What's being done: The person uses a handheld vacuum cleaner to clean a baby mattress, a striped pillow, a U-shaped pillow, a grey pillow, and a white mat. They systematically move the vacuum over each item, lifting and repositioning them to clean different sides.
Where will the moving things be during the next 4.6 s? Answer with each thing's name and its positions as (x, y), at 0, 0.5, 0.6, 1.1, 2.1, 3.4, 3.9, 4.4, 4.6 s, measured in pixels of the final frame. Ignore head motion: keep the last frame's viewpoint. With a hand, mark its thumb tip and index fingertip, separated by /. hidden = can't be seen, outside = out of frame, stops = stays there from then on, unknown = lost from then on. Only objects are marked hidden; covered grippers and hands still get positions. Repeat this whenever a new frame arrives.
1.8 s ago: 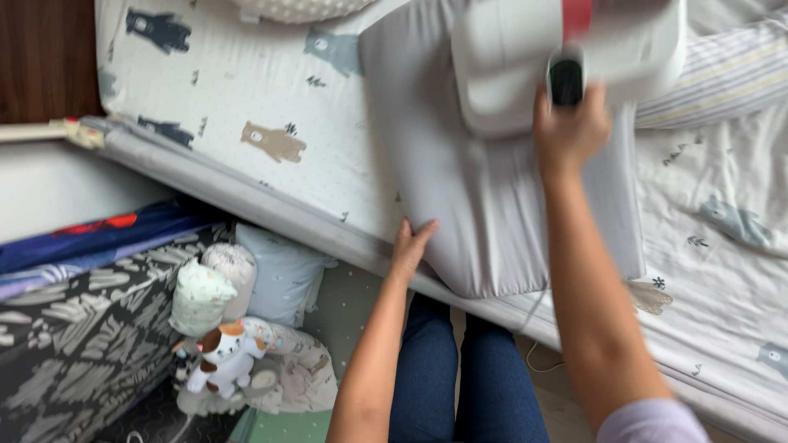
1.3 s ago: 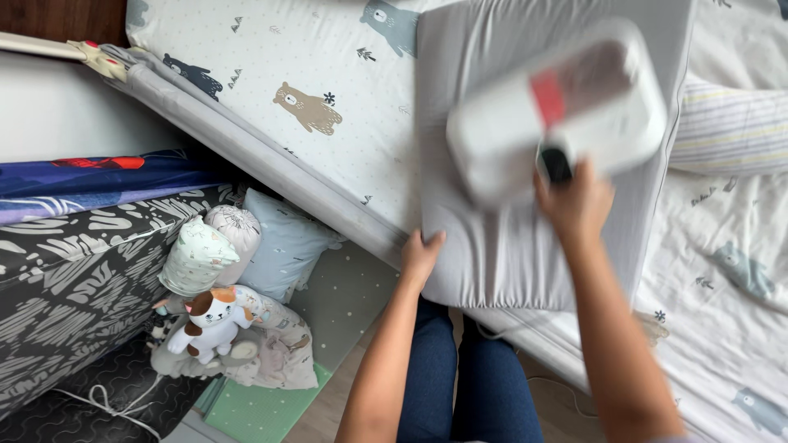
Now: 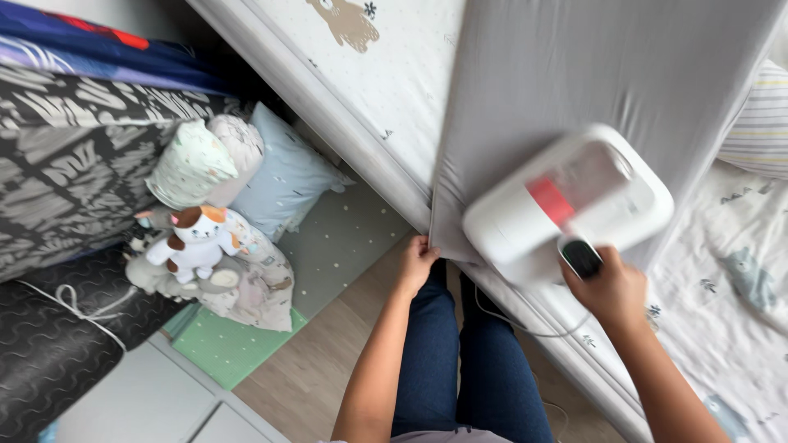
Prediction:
white handheld vacuum cleaner: (566, 215) (533, 181) (512, 166) (602, 213) (563, 35) (702, 176) (664, 262) (731, 23) (698, 9)
grey wedge pillow: (591, 105) (596, 100) (596, 100) (576, 88) (607, 108) (601, 139) (605, 105) (598, 134) (601, 135)
left hand: (437, 248)/(434, 240) (411, 261)/(413, 254) (408, 264)/(410, 257) (430, 232)/(432, 225) (476, 233)/(478, 200) (509, 225)/(502, 170) (497, 223)/(487, 170) (492, 219)/(488, 172) (490, 217)/(487, 172)
right hand: (564, 259)/(594, 254) (544, 224)/(570, 212) (519, 207)/(546, 195) (592, 262)/(626, 265) (543, 87)/(576, 96) (643, 218)/(672, 230) (624, 292)/(649, 315) (717, 32)/(756, 51) (666, 30)/(707, 42)

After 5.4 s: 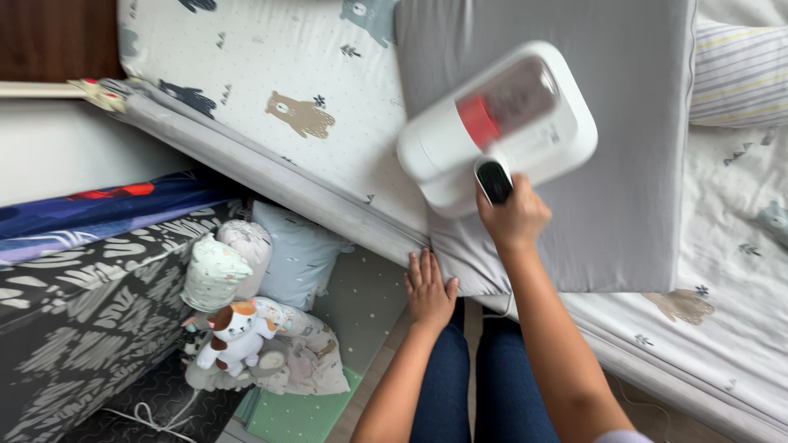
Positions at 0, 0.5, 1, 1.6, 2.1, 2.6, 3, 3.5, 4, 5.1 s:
white handheld vacuum cleaner: (495, 133) (502, 138) (616, 244) (597, 46) (576, 175) (640, 183) (645, 48) (642, 204) (665, 259) (770, 233)
grey wedge pillow: (548, 135) (546, 142) (523, 136) (522, 154) (531, 139) (521, 126) (517, 139) (513, 126) (499, 107) (555, 126)
left hand: (457, 279)/(430, 255) (454, 279)/(427, 255) (451, 260)/(420, 253) (450, 260)/(420, 251) (449, 257)/(422, 249) (500, 214)/(465, 179) (511, 215)/(467, 174) (495, 223)/(459, 171) (502, 217)/(468, 183) (476, 214)/(449, 190)
right hand: (479, 182)/(510, 180) (492, 188)/(520, 188) (584, 285)/(615, 296) (576, 77)/(612, 88) (561, 230)/(592, 232) (621, 231)/(649, 244) (641, 76)/(680, 90) (620, 255)/(655, 262) (648, 302)/(675, 319) (670, 217)/(688, 210)

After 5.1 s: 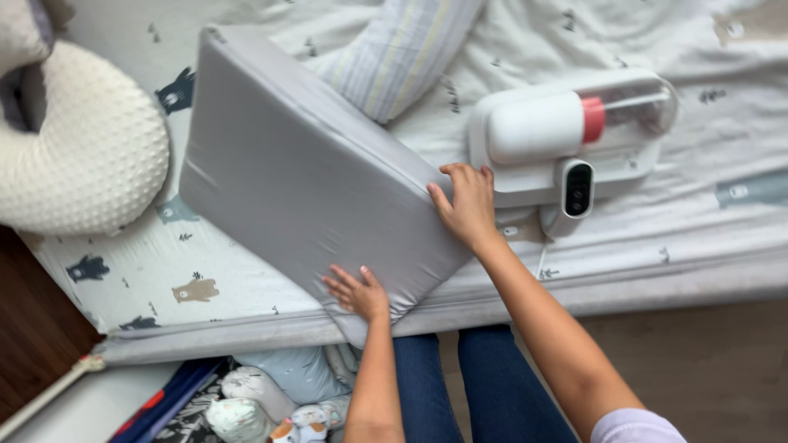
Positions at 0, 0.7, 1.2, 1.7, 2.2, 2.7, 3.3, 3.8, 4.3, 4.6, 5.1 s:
grey wedge pillow: (326, 185) (252, 228) outside (105, 296) (160, 290) stops
white calico cat plush: (299, 433) (299, 433) (299, 433) (299, 433) (299, 433) (299, 433) (402, 398) (427, 433) (397, 411) (386, 271) (342, 148)
grey plush animal: outside outside outside outside outside outside outside (402, 418) (347, 411) (264, 307) (228, 157)
left hand: (362, 264)/(330, 264) (329, 273)/(319, 280) (190, 286)/(204, 260) (230, 318)/(235, 302) (369, 337)/(368, 326) (445, 419)/(444, 407) (413, 440)/outside (427, 429)/(437, 437) outside (293, 379)/(261, 402) (327, 232)/(292, 234)
right hand: (430, 187)/(443, 169) (346, 174)/(354, 173) (34, 203)/(69, 217) (227, 266)/(234, 261) (345, 315)/(335, 311) (397, 430)/(373, 431) (413, 389)/(380, 374) (448, 423)/(429, 394) (419, 407)/(408, 379) (410, 287)/(417, 259) (551, 143)/(604, 131)

